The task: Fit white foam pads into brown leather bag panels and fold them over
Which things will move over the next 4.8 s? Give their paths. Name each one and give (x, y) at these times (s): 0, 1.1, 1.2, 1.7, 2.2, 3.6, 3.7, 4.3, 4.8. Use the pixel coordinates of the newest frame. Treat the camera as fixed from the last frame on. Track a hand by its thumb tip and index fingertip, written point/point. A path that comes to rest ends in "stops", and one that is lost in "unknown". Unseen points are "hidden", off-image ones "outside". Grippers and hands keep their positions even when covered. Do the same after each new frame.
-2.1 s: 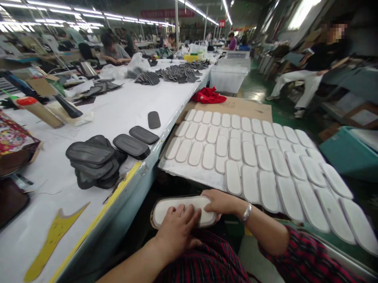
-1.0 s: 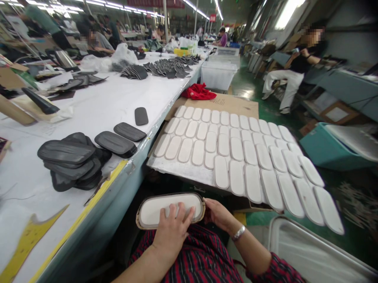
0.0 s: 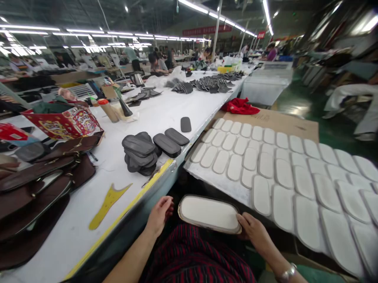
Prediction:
left hand: (173, 201)/(174, 201) (220, 206)/(221, 197) (220, 206)/(221, 198) (220, 208)/(227, 206) (195, 206)/(203, 198) (214, 231)/(213, 232) (214, 230)/(213, 231) (191, 223)/(185, 197) (196, 226)/(192, 203)
right hand: (238, 217)/(246, 227) (233, 203)/(234, 208) (233, 203)/(234, 207) (239, 217)/(232, 213) (209, 195)/(203, 199) (231, 233)/(233, 238) (231, 232)/(233, 235) (199, 230)/(199, 191) (219, 208)/(215, 191)

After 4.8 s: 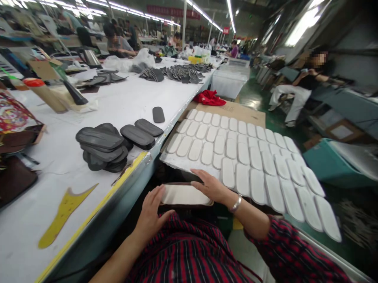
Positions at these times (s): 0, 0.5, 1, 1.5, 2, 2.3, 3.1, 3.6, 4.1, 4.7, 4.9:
yellow forked plastic tool: (65, 211) (65, 211) (132, 206) (185, 202) (231, 198) (226, 203) (219, 197) (220, 202) stops
left hand: (173, 210)/(168, 190) (203, 209)/(200, 208) (139, 201)/(130, 185) (73, 256)/(85, 237) (205, 233)/(198, 186) (208, 217)/(202, 182) (207, 214)/(203, 180) (207, 216)/(205, 185) (209, 225)/(208, 182) (211, 216)/(207, 178) (211, 214)/(207, 176)
right hand: (192, 189)/(189, 175) (212, 206)/(207, 209) (208, 200)/(211, 182) (158, 247)/(154, 235) (226, 189)/(221, 195) (219, 198)/(224, 206) (212, 180)/(214, 188) (211, 185)/(213, 193) (216, 193)/(218, 199) (214, 189)/(217, 197) (213, 187)/(215, 194)

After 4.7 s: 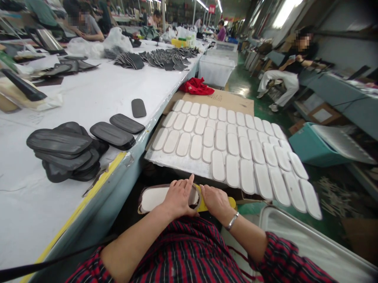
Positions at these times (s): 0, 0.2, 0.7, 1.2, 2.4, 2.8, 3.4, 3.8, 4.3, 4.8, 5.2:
brown leather bag piece with white foam pad: (169, 198) (170, 198) (171, 200) (167, 200) (170, 204) (167, 204) (162, 206) (155, 203) (159, 211) (160, 210) (160, 206)
yellow forked plastic tool: (211, 200) (211, 198) (209, 185) (160, 178) (170, 188) (181, 244) (149, 225) (132, 214) (154, 220) (127, 259) (118, 250)
left hand: (199, 217)/(194, 175) (198, 215)/(193, 174) (176, 198)/(171, 172) (130, 194)/(150, 188) (146, 197)/(153, 190) (150, 188)/(158, 186) (141, 210)/(138, 219) (140, 209)/(135, 223) (128, 204)/(136, 219) (120, 201)/(141, 189) (130, 187)/(151, 188)
right hand: (202, 187)/(205, 194) (201, 185)/(203, 191) (199, 175)/(203, 178) (149, 178)/(161, 179) (156, 189)/(167, 189) (190, 223)/(190, 224) (154, 213)/(157, 201) (145, 212)/(140, 207) (154, 204)/(159, 198) (137, 230)/(138, 237) (131, 227)/(134, 231)

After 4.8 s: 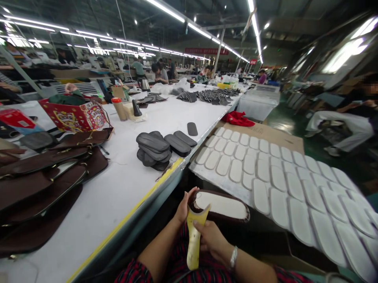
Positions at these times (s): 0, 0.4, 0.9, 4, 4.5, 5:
brown leather bag piece with white foam pad: (220, 207) (221, 203) (228, 210) (227, 200) hidden hidden
yellow forked plastic tool: (196, 234) (191, 233) (192, 238) (126, 196) stops
oval brown leather panel: hidden hidden hidden (225, 221) (227, 204) (225, 204)
left hand: (185, 191)/(197, 188) (193, 183)/(205, 190) (209, 192)/(206, 199) (197, 197)/(199, 202) (200, 199)/(196, 207) (199, 198)/(194, 206)

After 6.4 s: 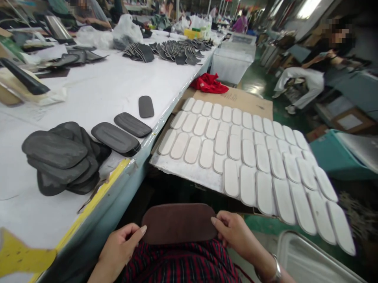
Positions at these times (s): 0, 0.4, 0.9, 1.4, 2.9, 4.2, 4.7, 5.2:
left hand: (148, 226)/(138, 242) (146, 227)/(136, 242) (147, 233)/(139, 243) (202, 249)/(212, 240) (153, 242)/(144, 217) (145, 237)/(154, 205) (150, 252)/(154, 210) (155, 252)/(152, 211)
right hand: (211, 217)/(218, 231) (212, 219)/(217, 231) (213, 218)/(222, 227) (225, 226)/(224, 237) (164, 265)/(154, 224) (202, 217)/(201, 209) (149, 236)/(161, 207) (151, 213)/(161, 214)

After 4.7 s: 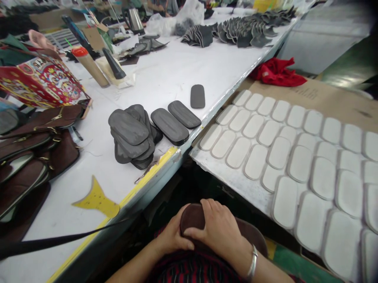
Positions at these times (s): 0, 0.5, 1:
oval brown leather panel: (223, 233) (223, 237) (222, 242)
left hand: (193, 251)/(195, 206) (195, 251)/(192, 206) (188, 227)/(189, 208)
right hand: (190, 232)/(203, 207) (195, 209)/(202, 213) (199, 234)/(199, 209)

